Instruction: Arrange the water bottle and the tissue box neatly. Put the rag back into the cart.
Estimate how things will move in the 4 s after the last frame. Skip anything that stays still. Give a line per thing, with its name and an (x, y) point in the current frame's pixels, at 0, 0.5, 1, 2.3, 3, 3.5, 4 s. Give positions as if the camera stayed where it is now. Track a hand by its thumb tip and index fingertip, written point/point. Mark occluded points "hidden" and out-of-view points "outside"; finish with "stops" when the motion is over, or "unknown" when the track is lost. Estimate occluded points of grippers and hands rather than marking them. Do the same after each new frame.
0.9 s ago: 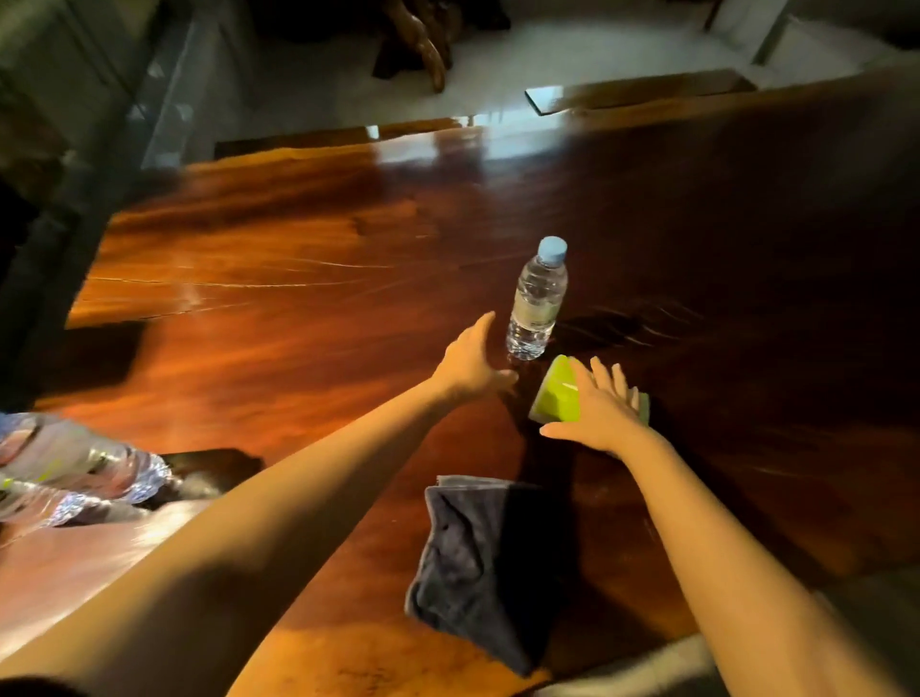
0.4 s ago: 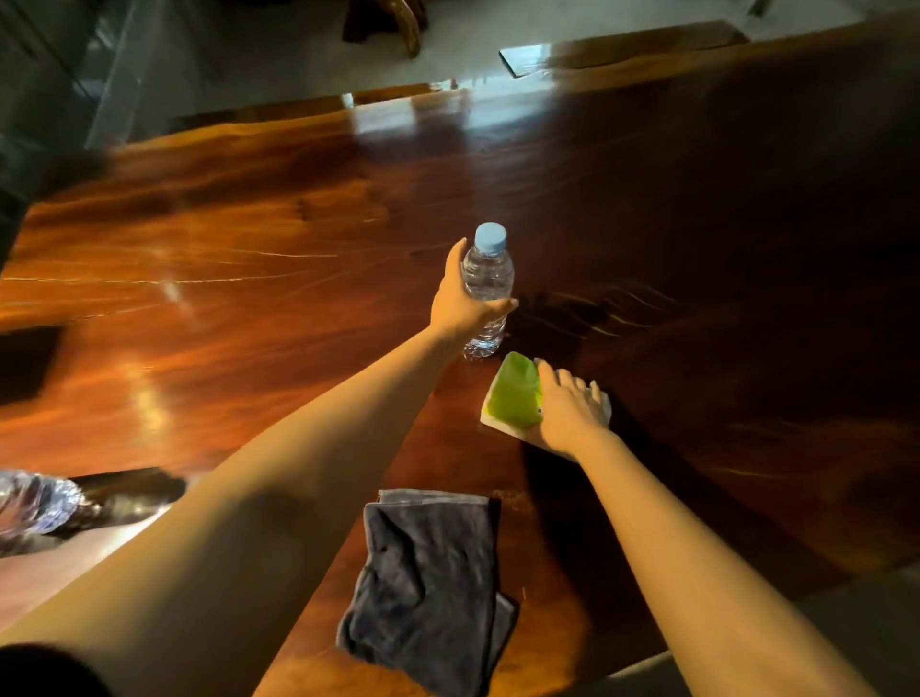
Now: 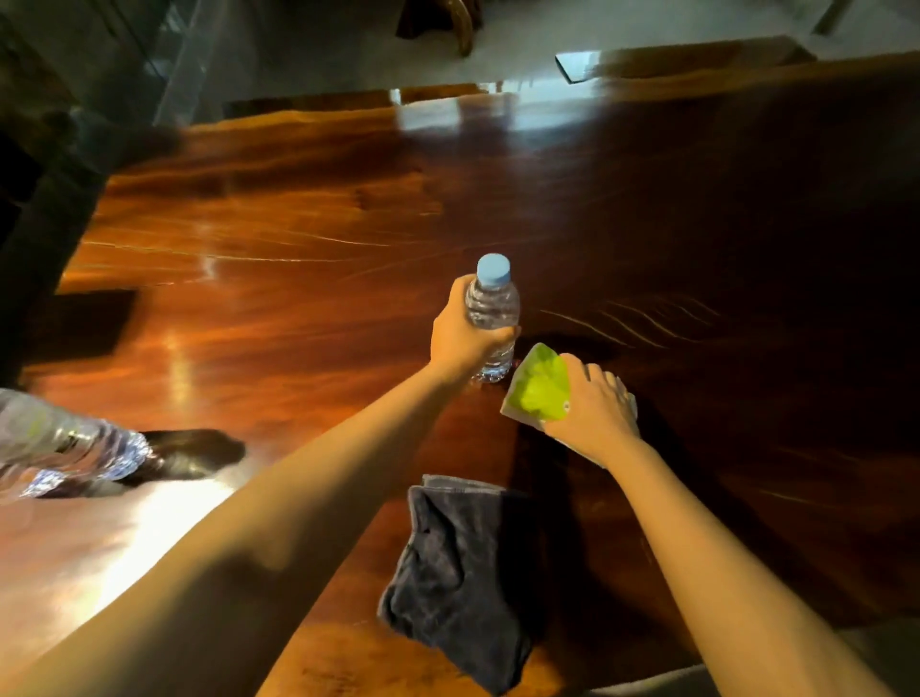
clear water bottle with blue cap: (493, 318) (237, 381) (148, 416) (155, 419) (155, 419) (155, 419) hidden
green tissue pack: (563, 401) (346, 412) (296, 426) (300, 434) (300, 434) (300, 434) hidden
dark gray rag: (463, 578) (463, 578) (463, 578) (471, 564) (413, 578) outside outside
left hand: (519, 333)/(490, 286) (266, 391)/(222, 342) (173, 430)/(129, 379) (443, 608)/(468, 513) (393, 634)/(387, 594) outside outside
right hand: (539, 424)/(563, 358) (341, 448)/(351, 374) (287, 462)/(290, 381) (461, 617)/(478, 517) (439, 611)/(412, 559) outside outside

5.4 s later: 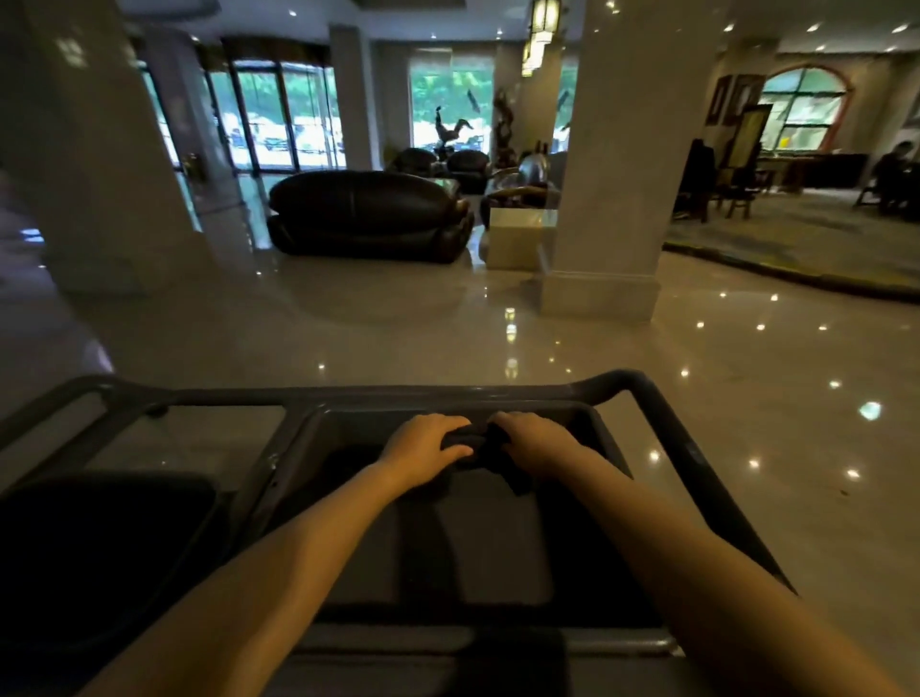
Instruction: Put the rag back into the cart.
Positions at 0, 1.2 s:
dark gray rag: (482, 447) (423, 508)
left hand: (469, 448)/(470, 423) (417, 532)/(419, 486)
right hand: (498, 442)/(489, 426) (426, 536)/(436, 483)

